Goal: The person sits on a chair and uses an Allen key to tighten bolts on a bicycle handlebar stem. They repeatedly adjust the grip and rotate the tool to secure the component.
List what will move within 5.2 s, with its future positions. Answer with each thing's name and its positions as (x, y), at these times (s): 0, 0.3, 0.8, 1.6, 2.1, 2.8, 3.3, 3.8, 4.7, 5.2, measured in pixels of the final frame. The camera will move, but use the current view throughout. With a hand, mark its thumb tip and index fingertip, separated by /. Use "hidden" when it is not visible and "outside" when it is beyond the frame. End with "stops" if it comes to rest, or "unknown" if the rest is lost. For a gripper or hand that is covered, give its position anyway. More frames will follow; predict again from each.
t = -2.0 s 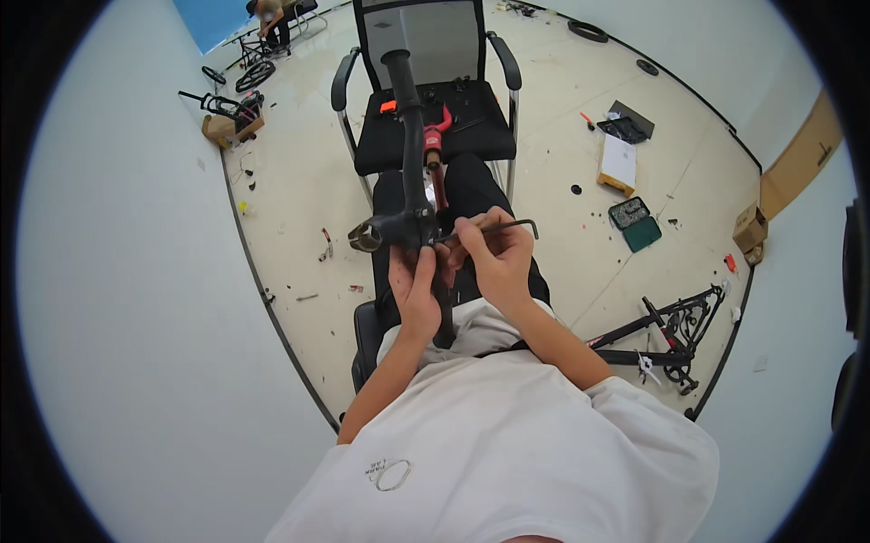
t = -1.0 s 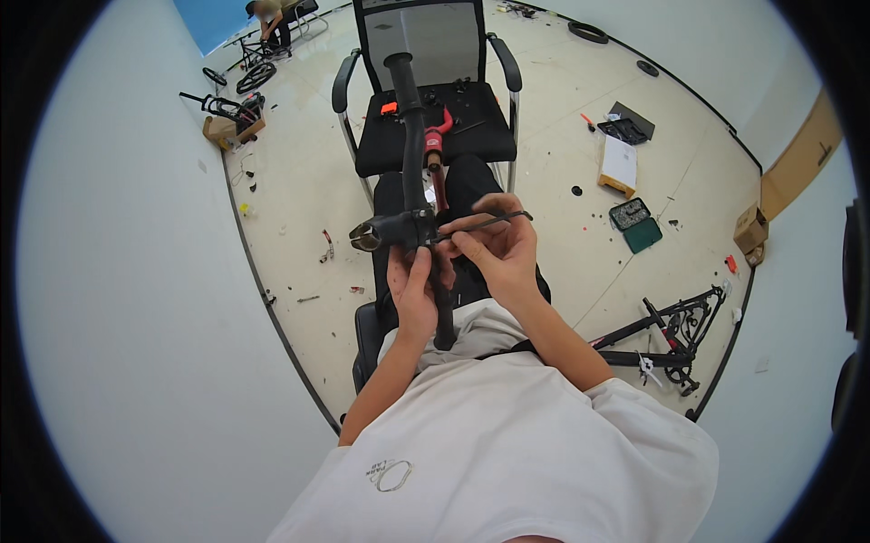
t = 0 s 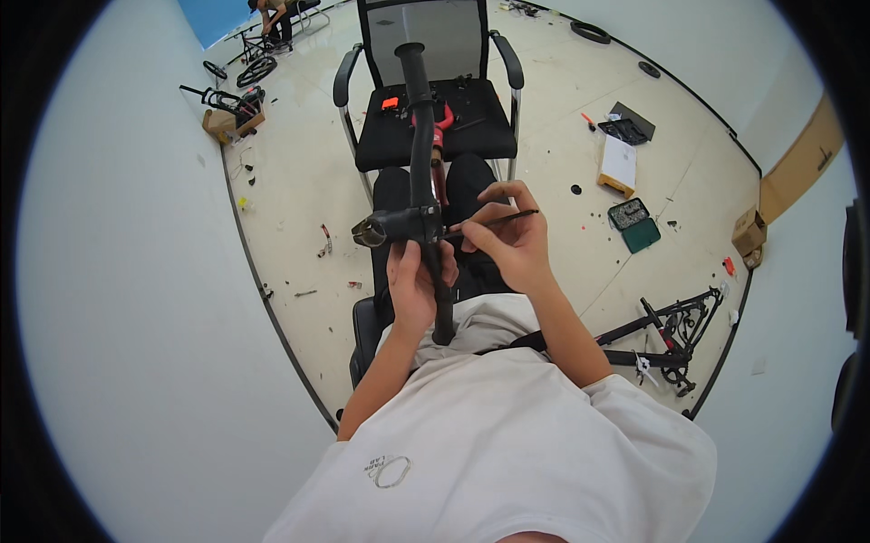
black bicycle handlebar with stem: (424, 223) (419, 222) (404, 227) (421, 236) (434, 243) (441, 245) (424, 236) (438, 243) (433, 237) (429, 234)
black Allen key: (498, 221) (498, 232) (481, 201) (508, 239) (516, 233) (525, 258) (504, 246) (519, 251) (514, 247) (509, 242)
left hand: (403, 240)/(433, 231) (398, 229)/(436, 236) (382, 233)/(429, 231) (395, 245)/(448, 243) (411, 254)/(460, 255) (417, 258)/(464, 257) (402, 247)/(454, 247) (412, 251)/(463, 254) (410, 244)/(460, 251) (404, 240)/(455, 245)
right hand: (471, 223)/(481, 213) (484, 227)/(489, 216) (474, 218)/(461, 234) (492, 235)/(488, 229) (472, 239)/(473, 227) (476, 234)/(488, 248) (468, 237)/(475, 236) (479, 224)/(483, 231) (473, 226)/(482, 228) (473, 235)/(476, 231)

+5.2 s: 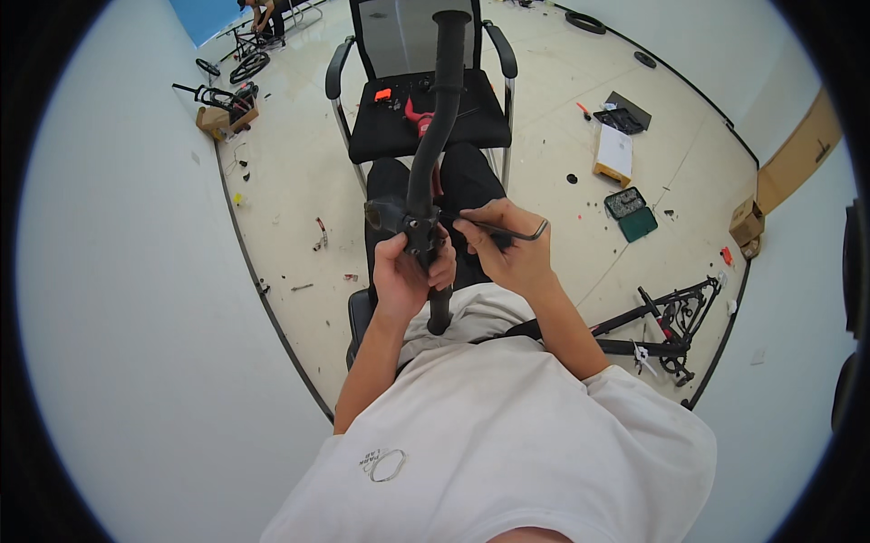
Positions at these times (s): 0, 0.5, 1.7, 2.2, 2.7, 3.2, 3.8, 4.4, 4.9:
black Allen key: (502, 229) (508, 223) (481, 232) (487, 261) (481, 239) (480, 262) (484, 247) (481, 244) (485, 191)
left hand: (395, 230)/(447, 233) (387, 227)/(434, 228) stops
right hand: (465, 223)/(468, 219) (470, 224)/(478, 224) (445, 236)/(447, 228) (444, 237)/(465, 249) (450, 244)/(451, 235) (443, 239)/(469, 253) (451, 241)/(458, 239) (446, 237)/(459, 241) (478, 209)/(485, 222)

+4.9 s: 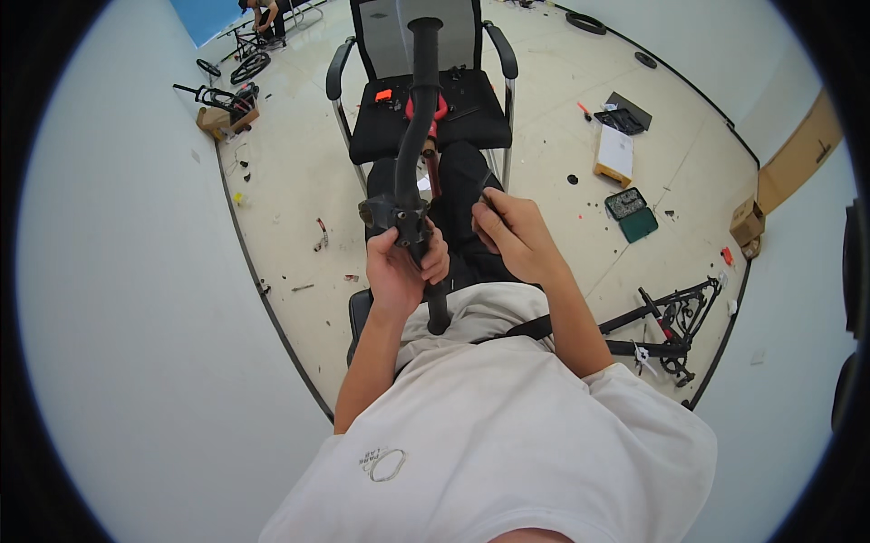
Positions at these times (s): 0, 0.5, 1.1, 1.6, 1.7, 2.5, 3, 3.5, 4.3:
black bicycle handlebar with stem: (408, 217) (422, 219) (435, 219) (437, 215) (436, 213) (418, 199) (411, 207) (413, 208) (427, 205)
black Allen key: (485, 190) (453, 208) (453, 223) (462, 221) (461, 219) (443, 207) (434, 202) (438, 229) (473, 181)
left hand: (390, 223)/(435, 226) (407, 225)/(447, 234) (423, 227)/(455, 244) (424, 224)/(457, 246) (423, 225)/(456, 245) (427, 208)/(435, 222) (426, 210)/(425, 216) (420, 209)/(426, 211) (442, 212)/(442, 221)
right hand: (478, 207)/(485, 220) (467, 220)/(468, 228) (460, 233)/(467, 230) (461, 228)/(466, 229) (458, 228)/(464, 232) (446, 200)/(442, 219) (442, 208)/(441, 215) (441, 221)/(446, 239) (462, 183)/(466, 160)

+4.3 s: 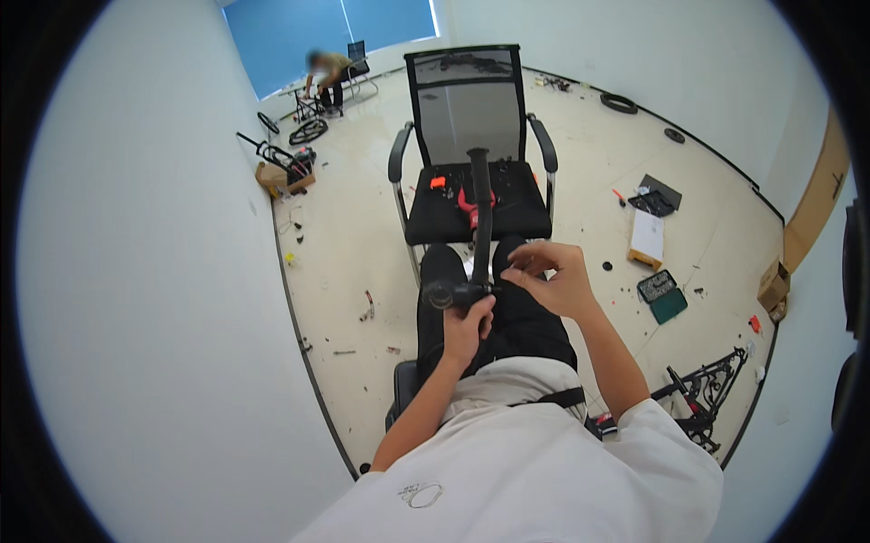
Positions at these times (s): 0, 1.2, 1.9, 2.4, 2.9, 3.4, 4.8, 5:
black bicycle handlebar with stem: (477, 291) (449, 299) (450, 296) (461, 289) (464, 287) (454, 288) (472, 289) (476, 290)
black Allen key: (518, 273) hidden hidden (485, 315) (487, 315) (471, 301) hidden hidden
left hand: (490, 297)/(489, 305) (456, 296)/(464, 307) (455, 296)/(459, 301) (470, 291)/(473, 293) (472, 287)/(475, 300) (458, 285)/(463, 297) (461, 285)/(479, 302) (460, 285)/(481, 302)
right hand: (509, 274)/(513, 255) (476, 308)/(476, 307) (470, 332)/(482, 329) (474, 357)/(487, 359) (494, 343)/(495, 325) (477, 324)/(479, 306) (512, 253)/(518, 289) (507, 252)/(513, 288)

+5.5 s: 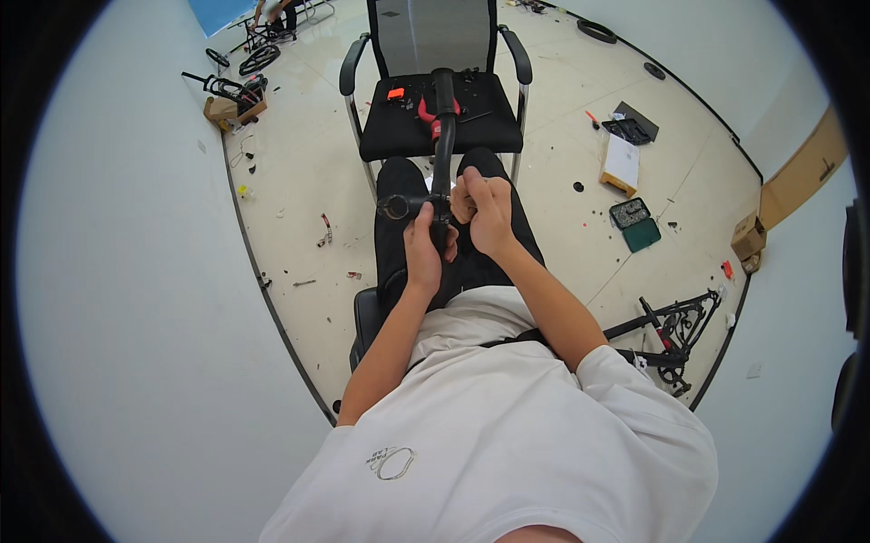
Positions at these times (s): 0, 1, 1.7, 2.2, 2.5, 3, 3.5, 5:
black bicycle handlebar with stem: (439, 206) (443, 216) (437, 215) (440, 214) (457, 215) (427, 209) (407, 215) (423, 213)
left hand: (423, 202)/(446, 221) (444, 219)/(450, 232) (439, 218)/(446, 236) (444, 219)/(449, 239) (458, 223)/(460, 242) (410, 215)/(425, 224) (408, 220)/(420, 225) (441, 225)/(439, 222)
right hand: (469, 173)/(474, 213) (511, 159)/(503, 203) (491, 195)/(488, 232) (483, 202)/(485, 238) (500, 186)/(500, 225) (755, 279)/(727, 278) (474, 163)/(483, 204) (458, 183)/(465, 227)

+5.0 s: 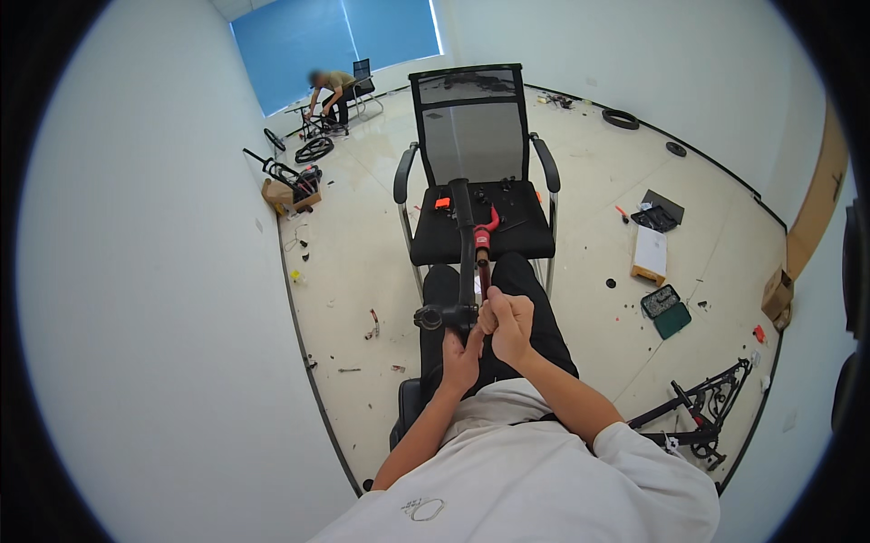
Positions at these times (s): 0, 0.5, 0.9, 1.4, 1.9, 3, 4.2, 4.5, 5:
black bicycle handlebar with stem: (465, 315) (472, 317) (473, 318) (438, 314) (441, 310) (455, 312) (431, 318) stops
black Allen key: hidden hidden hidden hidden hidden (472, 301) (457, 337) (454, 338) (461, 345)
left hand: (480, 325)/(478, 322) (485, 329)/(481, 328) (485, 329)/(482, 330) (452, 319)/(452, 322) (456, 317)/(458, 327) (446, 320)/(465, 326) (425, 319)/(444, 322) stops
right hand: (493, 291)/(498, 326) (499, 260)/(507, 291) (493, 294)/(491, 314) (475, 349)/(485, 380) (478, 288)/(450, 309) (473, 271)/(460, 259) (468, 348)/(470, 359) (466, 356)/(476, 360) (469, 388)/(484, 380)

